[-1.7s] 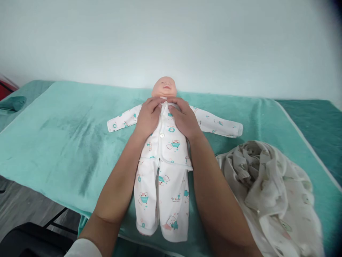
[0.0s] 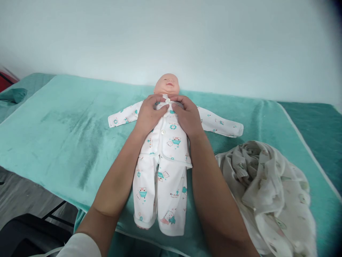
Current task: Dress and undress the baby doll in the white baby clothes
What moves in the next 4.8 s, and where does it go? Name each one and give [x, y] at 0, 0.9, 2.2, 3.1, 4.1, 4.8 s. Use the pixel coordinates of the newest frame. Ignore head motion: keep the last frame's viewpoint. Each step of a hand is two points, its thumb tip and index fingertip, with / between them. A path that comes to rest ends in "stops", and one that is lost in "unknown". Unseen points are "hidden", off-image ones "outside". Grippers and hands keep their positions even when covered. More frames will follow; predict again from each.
left hand: [166, 106]/[166, 102] [164, 105]/[166, 105] [168, 104]/[167, 102] [166, 106]/[168, 104] [163, 102]/[171, 99] [161, 102]/[172, 103]

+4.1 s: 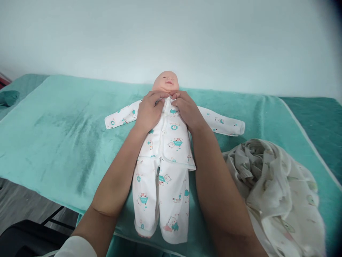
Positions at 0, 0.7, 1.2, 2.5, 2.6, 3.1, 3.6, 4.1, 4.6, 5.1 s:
left hand: [161, 101]/[170, 98] [159, 102]/[171, 102] [159, 104]/[170, 105] [158, 102]/[170, 102] [158, 102]/[168, 101] [163, 112]/[166, 113] [161, 118]/[163, 118] [160, 119]/[163, 118] [163, 114]/[164, 115] [166, 115]/[163, 115]
right hand: [173, 103]/[172, 101] [173, 103]/[174, 102] [172, 105]/[174, 101] [170, 103]/[174, 102] [171, 103]/[174, 101] [169, 108]/[167, 103] [165, 119]/[166, 115] [163, 120]/[168, 116] [163, 117]/[168, 116] [162, 115]/[168, 115]

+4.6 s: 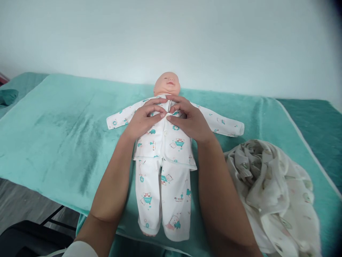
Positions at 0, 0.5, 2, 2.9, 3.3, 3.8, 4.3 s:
left hand: [166, 114]/[167, 116] [169, 116]/[166, 116] [166, 140]/[166, 137] [161, 114]/[153, 118] [114, 103]/[114, 110] [144, 108]/[149, 102] [129, 110]/[136, 102]
right hand: [166, 117]/[171, 116] [165, 115]/[170, 116] [168, 138]/[169, 128] [173, 125]/[174, 131] [213, 110]/[212, 124] [183, 116]/[174, 107] [197, 116]/[186, 105]

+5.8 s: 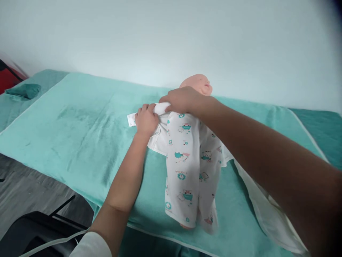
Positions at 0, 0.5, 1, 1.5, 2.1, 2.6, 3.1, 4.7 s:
baby doll: [191, 128] [202, 126] [203, 127] [188, 126] [187, 128] [186, 123] hidden [177, 129]
white printed baby shirt: [161, 136] [163, 135] [164, 134] [162, 132] [220, 128] [240, 141] [242, 140] [223, 142]
right hand: [168, 110]/[164, 108] [180, 103]/[180, 105] [172, 101]/[175, 100] [157, 108]/[154, 104] [216, 117]/[212, 107] [223, 118]/[217, 108] [222, 117]/[217, 109] [217, 110]/[214, 105]

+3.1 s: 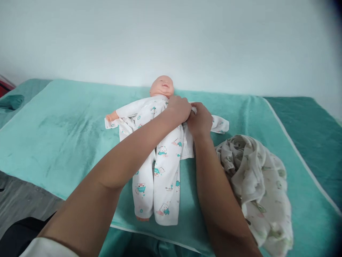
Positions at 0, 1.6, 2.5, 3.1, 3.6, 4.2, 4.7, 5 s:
white printed baby shirt: [186, 138] [170, 141] stops
white printed baby pants: [160, 158] [160, 158] [145, 163] [147, 167] [147, 169] [144, 169] [146, 171] [146, 175]
right hand: [192, 113]/[188, 106] [181, 108]/[180, 104] [149, 123]/[160, 121] [165, 129]/[168, 129] [160, 155]/[166, 142] [162, 141]/[168, 145] [157, 158]/[163, 149] [157, 158]/[170, 162]

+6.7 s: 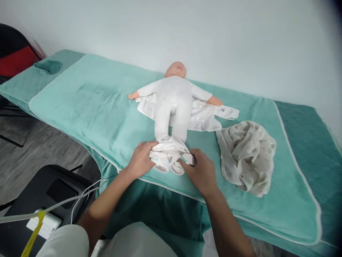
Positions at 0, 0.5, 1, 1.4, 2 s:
white printed baby pants: [170, 155] [165, 211] [146, 166] [132, 173] [125, 169]
left hand: [158, 156]/[158, 146] [137, 236]/[141, 203] [118, 154]/[129, 155] [135, 175]/[123, 167] [112, 136]/[97, 141]
right hand: [180, 158]/[187, 156] [173, 221]/[178, 200] [152, 164]/[151, 163] [142, 149]/[152, 148] [132, 158]/[157, 157]

